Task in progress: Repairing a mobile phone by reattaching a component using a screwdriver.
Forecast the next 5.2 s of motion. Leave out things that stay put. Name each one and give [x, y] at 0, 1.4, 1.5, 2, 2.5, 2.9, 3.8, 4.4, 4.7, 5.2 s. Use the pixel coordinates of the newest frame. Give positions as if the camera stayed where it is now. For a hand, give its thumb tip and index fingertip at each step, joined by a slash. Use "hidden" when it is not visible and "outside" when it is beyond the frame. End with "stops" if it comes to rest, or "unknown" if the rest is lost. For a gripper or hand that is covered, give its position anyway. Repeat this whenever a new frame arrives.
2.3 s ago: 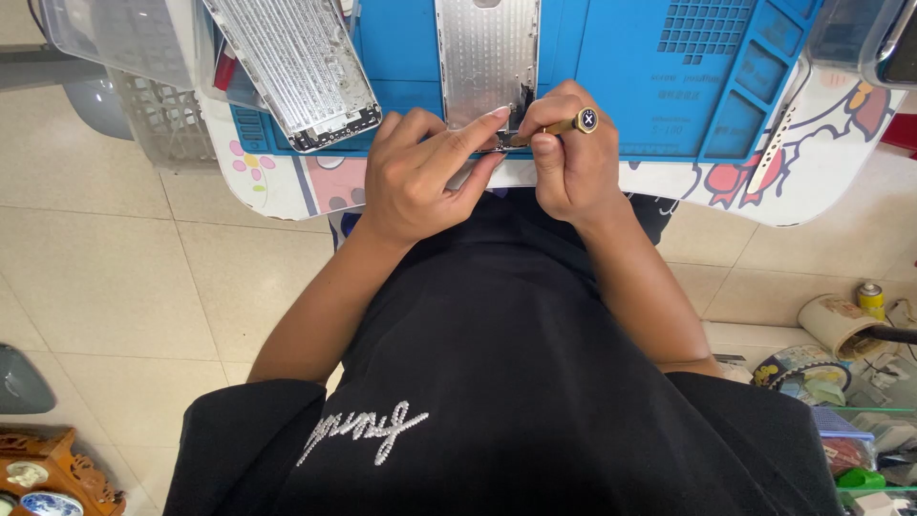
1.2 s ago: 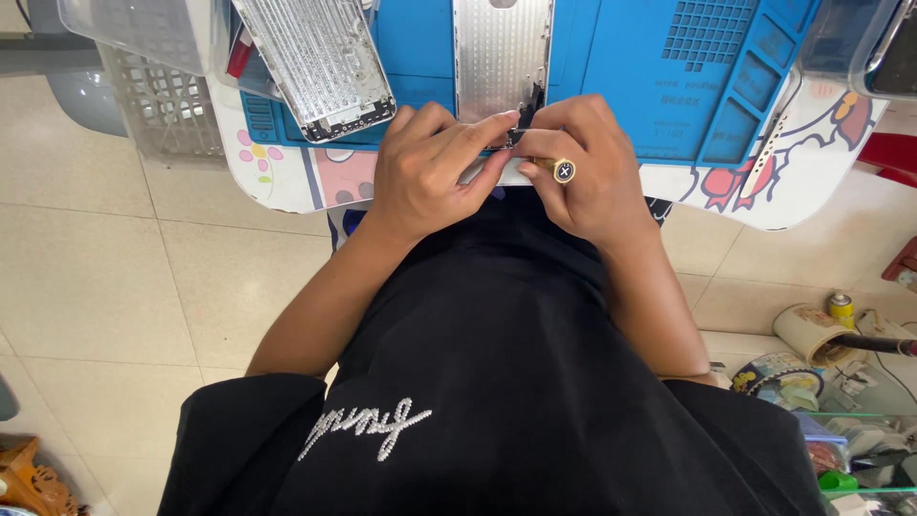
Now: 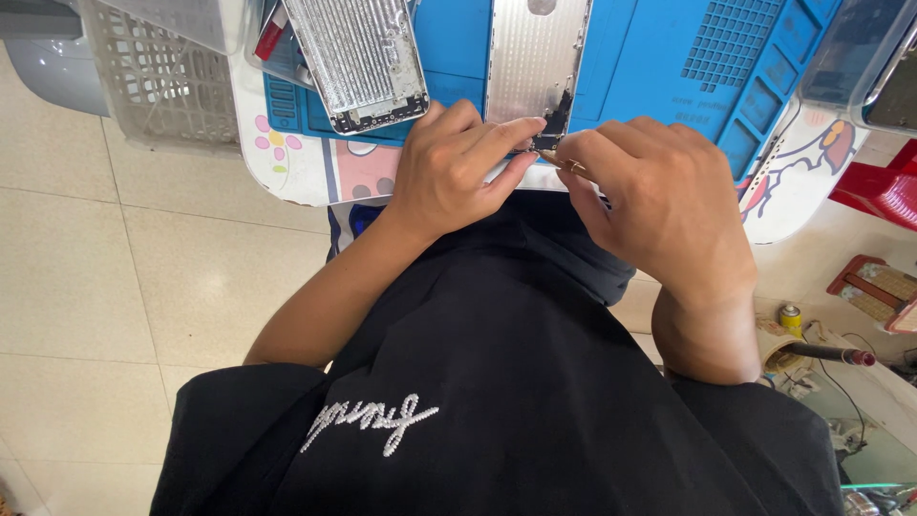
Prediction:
gold precision screwdriver: [573, 168] [576, 167] [573, 173] [573, 172] [577, 171] [590, 172] [695, 46] [708, 25] [708, 21] [689, 35]
right hand: [565, 169]/[573, 161] [553, 164]/[573, 142] [547, 171]/[575, 170] [557, 165]/[575, 163] [551, 167]/[581, 167] [570, 168]/[590, 163] [686, 69]/[695, 43] [668, 73]/outside [684, 80]/[717, 2] [664, 78]/[681, 36]

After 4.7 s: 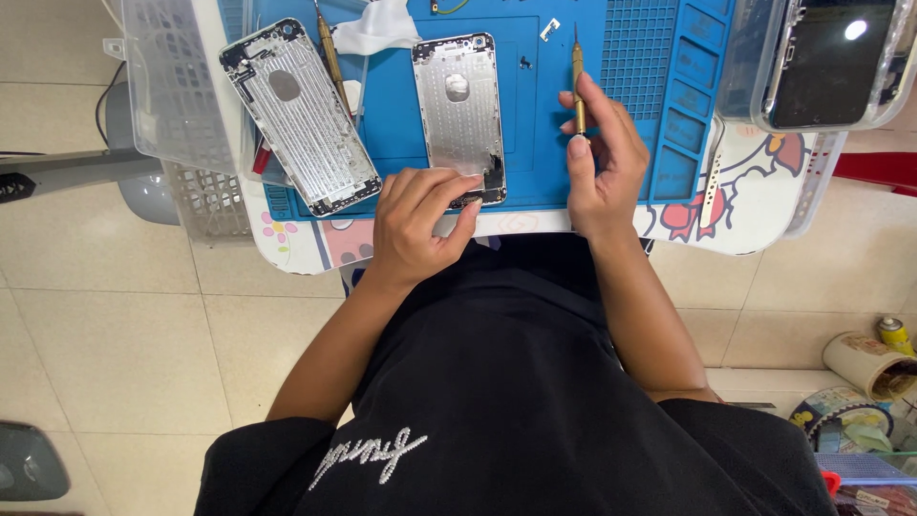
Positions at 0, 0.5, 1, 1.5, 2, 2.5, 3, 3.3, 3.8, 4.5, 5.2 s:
gold precision screwdriver: [579, 90] [567, 102] [548, 148] [535, 177] [537, 178] [546, 177] [540, 179] [540, 179] [541, 180] [550, 181] [505, 193]
left hand: [476, 203]/[473, 182] [476, 203]/[475, 181] [474, 200]/[467, 167] [482, 214]/[463, 184] [484, 211]/[469, 193] [479, 203]/[469, 198] [483, 208]/[473, 198] [483, 209]/[475, 194] [483, 208]/[477, 193] [462, 214]/[456, 183] [443, 209]/[447, 180]
right hand: [571, 135]/[585, 75] [556, 136]/[565, 103] [530, 166]/[548, 156] [562, 170]/[553, 164] [556, 168]/[548, 166] [584, 164]/[559, 165] [573, 169]/[550, 167] [574, 170]/[549, 168] [574, 170]/[549, 168] [584, 177]/[560, 172] [511, 189]/[505, 188]

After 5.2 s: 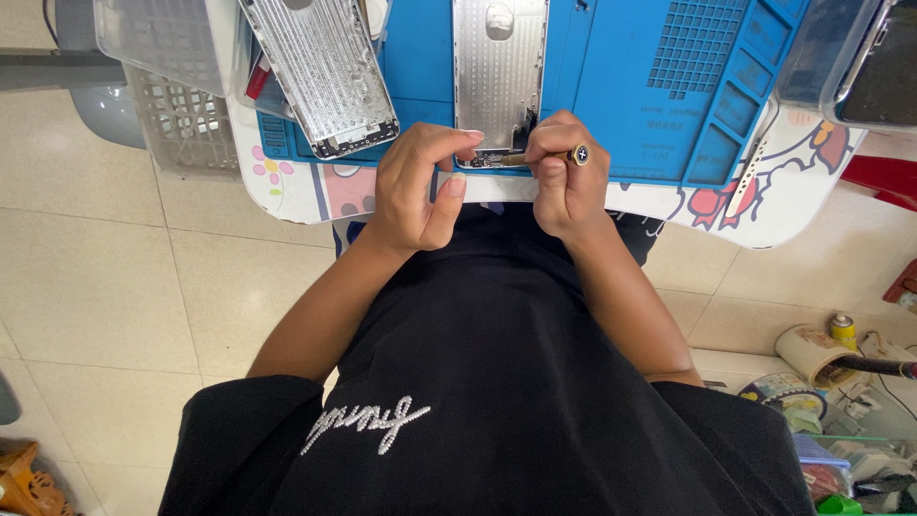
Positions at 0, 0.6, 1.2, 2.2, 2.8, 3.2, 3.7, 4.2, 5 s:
gold precision screwdriver: [536, 159] [525, 174] [498, 175] hidden hidden hidden hidden hidden [672, 227]
right hand: [546, 156]/[533, 152] [505, 173]/[516, 168] [490, 188]/[514, 186] [481, 199]/[468, 170] [496, 177]/[481, 157] [486, 198]/[485, 156] [498, 195]/[472, 156] [507, 182]/[478, 155] [652, 234]/[754, 147]

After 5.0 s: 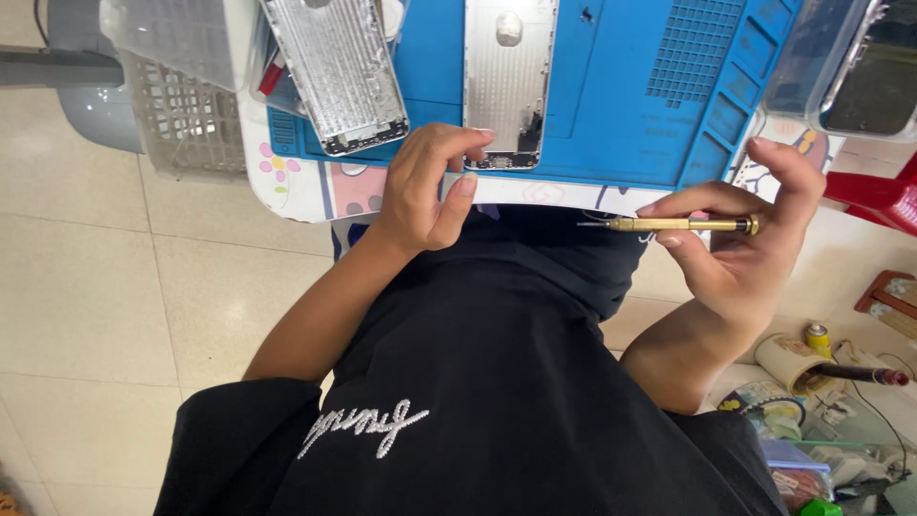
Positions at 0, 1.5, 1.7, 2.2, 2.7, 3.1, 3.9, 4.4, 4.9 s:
gold precision screwdriver: [676, 224] [679, 107] stops
left hand: [471, 171]/[484, 137] [488, 170]/[501, 130] [489, 169]/[502, 133] [486, 170]/[499, 134] [489, 168]/[502, 131] stops
right hand: [657, 230]/[754, 146] [653, 112]/[673, 92] [662, 72]/[677, 55] outside outside outside outside stops

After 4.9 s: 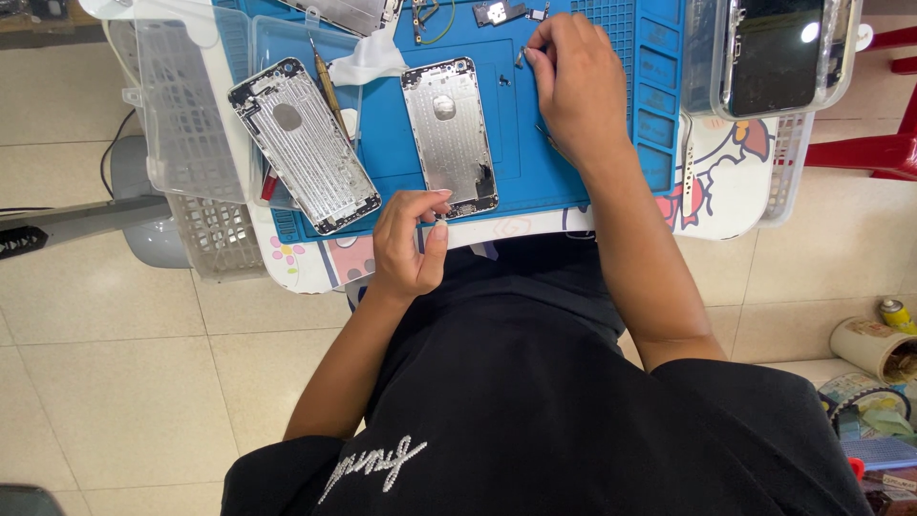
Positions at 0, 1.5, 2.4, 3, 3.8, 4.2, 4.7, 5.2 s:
small silver metal bracket: [520, 56] [525, 55] [470, 215] [464, 221] [458, 204] [457, 204] [458, 203] [470, 206]
left hand: [443, 221]/[443, 193] [445, 222]/[444, 193] [468, 231]/[453, 220] [457, 227]/[453, 226] [439, 221]/[438, 203] [442, 218]/[444, 207] [452, 229]/[454, 206] [458, 225]/[465, 203]
right hand: [529, 53]/[540, 49] [531, 68]/[539, 48] [483, 219]/[485, 209] [474, 223]/[481, 217] [469, 209]/[476, 204] [468, 206]/[473, 202] [474, 205]/[477, 198] [486, 220]/[481, 203]

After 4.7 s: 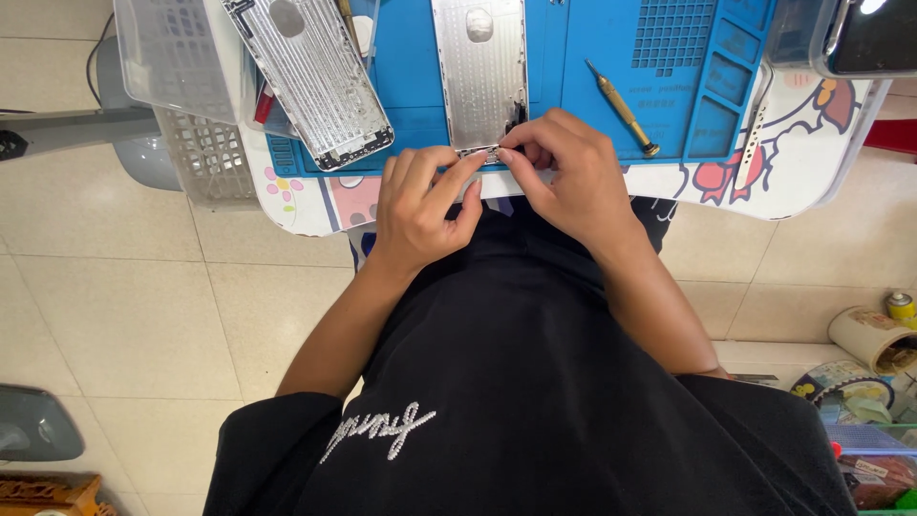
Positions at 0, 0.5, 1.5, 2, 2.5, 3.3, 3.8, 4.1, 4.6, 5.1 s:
gold precision screwdriver: [623, 110] [623, 110] [623, 110] [623, 110] [631, 78] outside [624, 47] [583, 96] [579, 148] [565, 166]
left hand: [475, 181]/[481, 153] [481, 177]/[493, 150] [481, 176]/[492, 150] [480, 182]/[487, 149] [491, 158]/[503, 128] [489, 151]/[498, 121] [490, 146]/[489, 118] [501, 153]/[486, 126] [505, 173]/[495, 148] [503, 178]/[492, 169]
right hand: [503, 154]/[508, 145] [513, 173]/[511, 152] [510, 175]/[510, 157] [546, 161]/[556, 141] [631, 89]/[644, 72] outside [627, 42]/[622, 31] [579, 90]/[581, 82] [562, 147]/[561, 140] [553, 167]/[553, 159]

